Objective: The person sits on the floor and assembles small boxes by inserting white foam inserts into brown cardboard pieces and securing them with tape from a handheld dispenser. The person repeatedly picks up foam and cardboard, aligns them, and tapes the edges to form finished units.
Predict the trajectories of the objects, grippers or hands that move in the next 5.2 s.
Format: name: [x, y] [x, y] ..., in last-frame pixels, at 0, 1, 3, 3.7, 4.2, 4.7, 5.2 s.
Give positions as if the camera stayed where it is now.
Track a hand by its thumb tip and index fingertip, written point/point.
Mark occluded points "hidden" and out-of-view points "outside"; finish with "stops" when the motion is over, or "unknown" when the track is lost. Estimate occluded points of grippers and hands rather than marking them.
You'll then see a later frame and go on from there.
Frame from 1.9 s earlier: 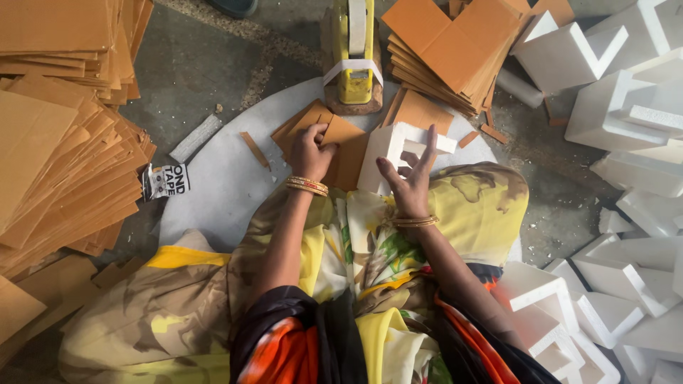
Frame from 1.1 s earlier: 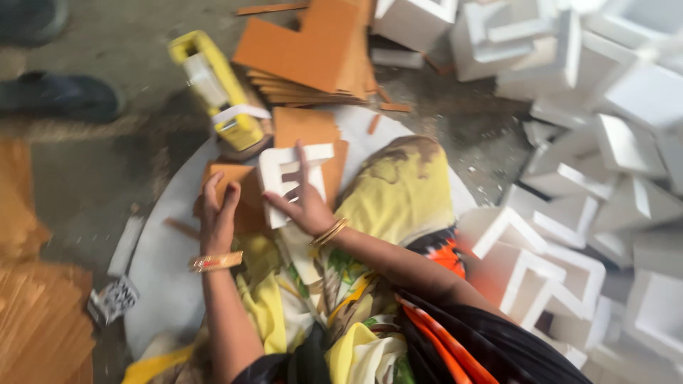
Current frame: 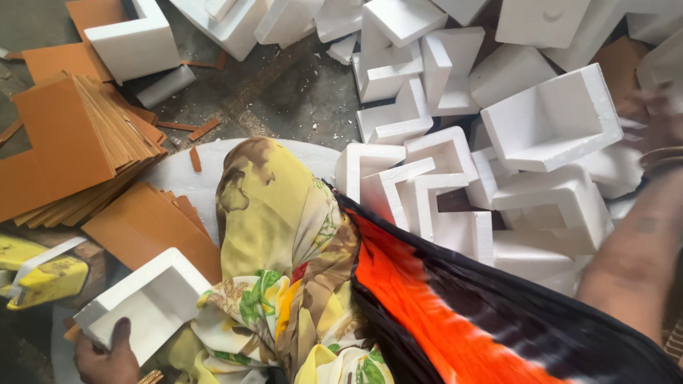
white foam corner piece: [144, 304] [145, 310] [192, 299] [194, 289] [196, 288] [197, 295] [229, 308]
white foam corner piece: hidden hidden [59, 131] [59, 131] [152, 19] [233, 15] [233, 15]
white foam corner piece: [552, 117] [314, 94] hidden hidden hidden hidden hidden
left hand: [127, 321]/[112, 318] [129, 314]/[109, 302] [167, 317]/[149, 312] [169, 307]/[157, 303] [170, 306]/[161, 302] [173, 312]/[160, 306] [204, 332]/[183, 327]
right hand: [609, 123]/[650, 101] [621, 29]/[641, 21] unknown

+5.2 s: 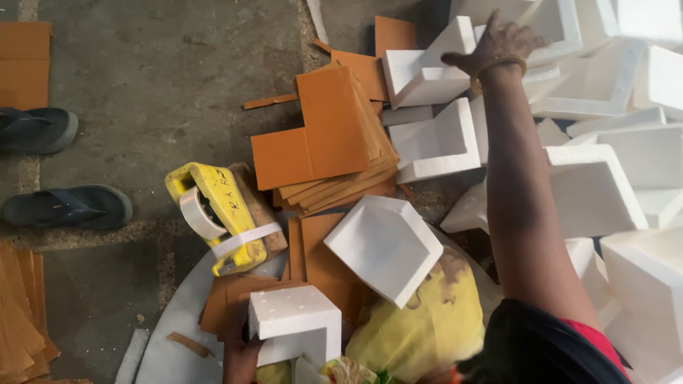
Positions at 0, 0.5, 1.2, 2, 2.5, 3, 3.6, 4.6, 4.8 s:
white foam corner piece: [296, 323] [293, 313] [295, 297] [297, 292] [300, 292] [305, 293] [297, 289] [326, 283] [330, 283]
white foam corner piece: [384, 249] [384, 249] [384, 249] [379, 231] [415, 230] [620, 248] [571, 285] stops
white foam corner piece: [429, 69] [487, 80] [595, 281] [595, 281] [595, 281] [595, 281] hidden hidden hidden
left hand: [267, 327]/[254, 305] [267, 315]/[257, 294] [272, 297]/[267, 286] [276, 291]/[270, 279] [277, 293]/[271, 279] [282, 295]/[275, 282] [271, 289]/[253, 278] [307, 299]/[276, 269] [317, 307]/[276, 272]
right hand: [445, 64]/[501, 9] [512, 91]/[566, 39] outside [420, 203]/[412, 147] [456, 199]/[465, 167] [679, 230]/outside [326, 304]/[323, 261] [339, 271]/[344, 252] [351, 271]/[348, 254]

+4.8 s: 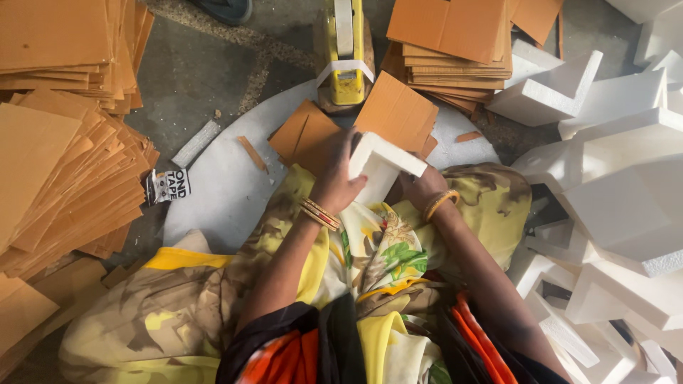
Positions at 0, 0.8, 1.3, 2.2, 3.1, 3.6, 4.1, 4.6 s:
white foam corner piece: [382, 167] [362, 178] [364, 182] [366, 178] [351, 149] [351, 148] [356, 148] [358, 153]
L-shaped brown cardboard piece: [392, 119] [400, 136] [405, 144] [386, 139] [374, 171] [376, 171] [367, 114] [368, 118]
left hand: [366, 178]/[348, 130] [343, 190]/[320, 184] [344, 189]/[332, 169] [352, 185]/[339, 133] [352, 135]/[343, 105] [352, 131]/[339, 103] [352, 129]/[339, 104] [351, 133]/[338, 109]
right hand: [401, 169]/[404, 155] [422, 138]/[439, 111] [423, 151]/[445, 132] [382, 188]/[386, 156] [364, 142]/[362, 108] [362, 138]/[360, 107] [375, 142]/[395, 104] [434, 90]/[447, 43]

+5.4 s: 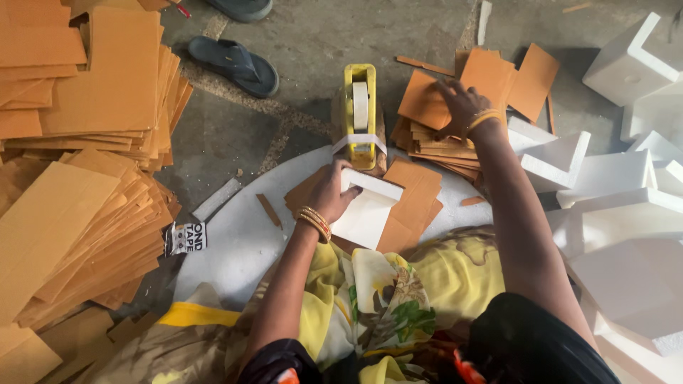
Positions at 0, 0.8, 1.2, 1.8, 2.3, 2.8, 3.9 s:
white foam corner piece: [365, 206] [372, 181] [367, 185] [360, 178] [357, 183] [356, 180] [363, 178]
L-shaped brown cardboard piece: [377, 175] [381, 172] [379, 174] [368, 164] [364, 171] [363, 168] [367, 165]
L-shaped brown cardboard piece: [457, 98] [369, 221] [368, 206] [367, 196] [364, 198] [363, 211] [364, 213]
right hand: [438, 141]/[438, 79] [349, 251]/[365, 211] [340, 241]/[351, 201] [338, 238]/[343, 195] [354, 223]/[349, 198] [399, 145]/[396, 145] [368, 184]/[393, 180]

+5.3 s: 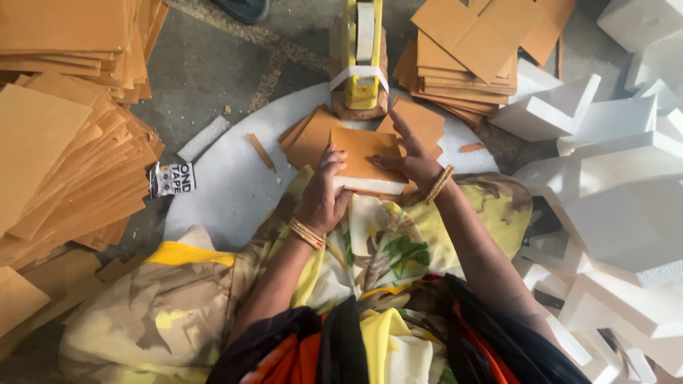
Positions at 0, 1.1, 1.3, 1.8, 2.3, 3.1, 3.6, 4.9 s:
white foam corner piece: [366, 185] [348, 133] [355, 131] [359, 134] [361, 122] [361, 123] [359, 125] [347, 135]
L-shaped brown cardboard piece: [365, 153] [354, 117] [361, 117] [367, 121] [367, 110] [364, 111] [362, 113] [356, 118]
L-shaped brown cardboard piece: [370, 196] [360, 166] [358, 168] [358, 166] [360, 157] [365, 158] [366, 159] [359, 165]
left hand: [354, 183]/[342, 159] [355, 165]/[326, 126] [358, 140]/[346, 107] [353, 138]/[348, 116] [360, 130]/[347, 110] [357, 135]/[350, 112] [359, 136]/[354, 112] [357, 175]/[326, 126]
right hand: [375, 157]/[392, 107] [371, 145]/[375, 122] [366, 147]/[367, 125] [370, 66]/[370, 76] [368, 145]/[366, 146] [395, 109]/[401, 79] [367, 103]/[375, 66] [371, 147]/[372, 125]

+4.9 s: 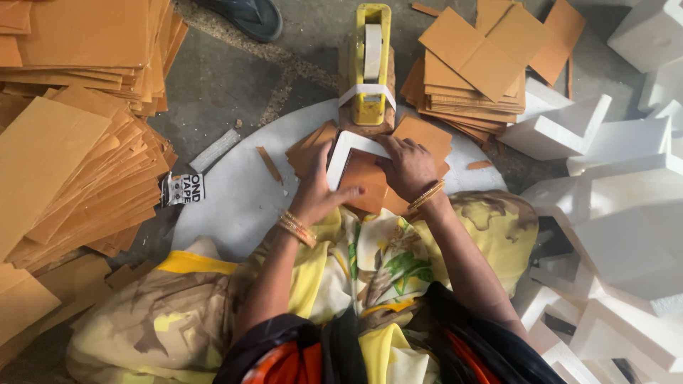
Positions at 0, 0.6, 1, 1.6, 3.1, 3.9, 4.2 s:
white foam corner piece: [354, 149] [365, 149] [367, 139] [368, 141] [373, 180] [368, 188] [371, 194]
L-shaped brown cardboard piece: [363, 133] [372, 139] [373, 128] [373, 130] [375, 158] [372, 170] [374, 185]
L-shaped brown cardboard piece: [365, 179] [366, 181] [368, 176] [370, 176] [375, 200] hidden hidden
left hand: [363, 190]/[334, 140] [361, 156]/[353, 133] [364, 147]/[352, 129] [362, 148]/[352, 131] [363, 188]/[361, 165] [341, 176]/[333, 162] [345, 176]/[344, 162]
right hand: [377, 162]/[379, 140] [387, 85]/[386, 93] [381, 156]/[382, 157] [372, 153]/[397, 148] [385, 134]/[389, 114] [358, 212]/[348, 187] [383, 156]/[384, 148]

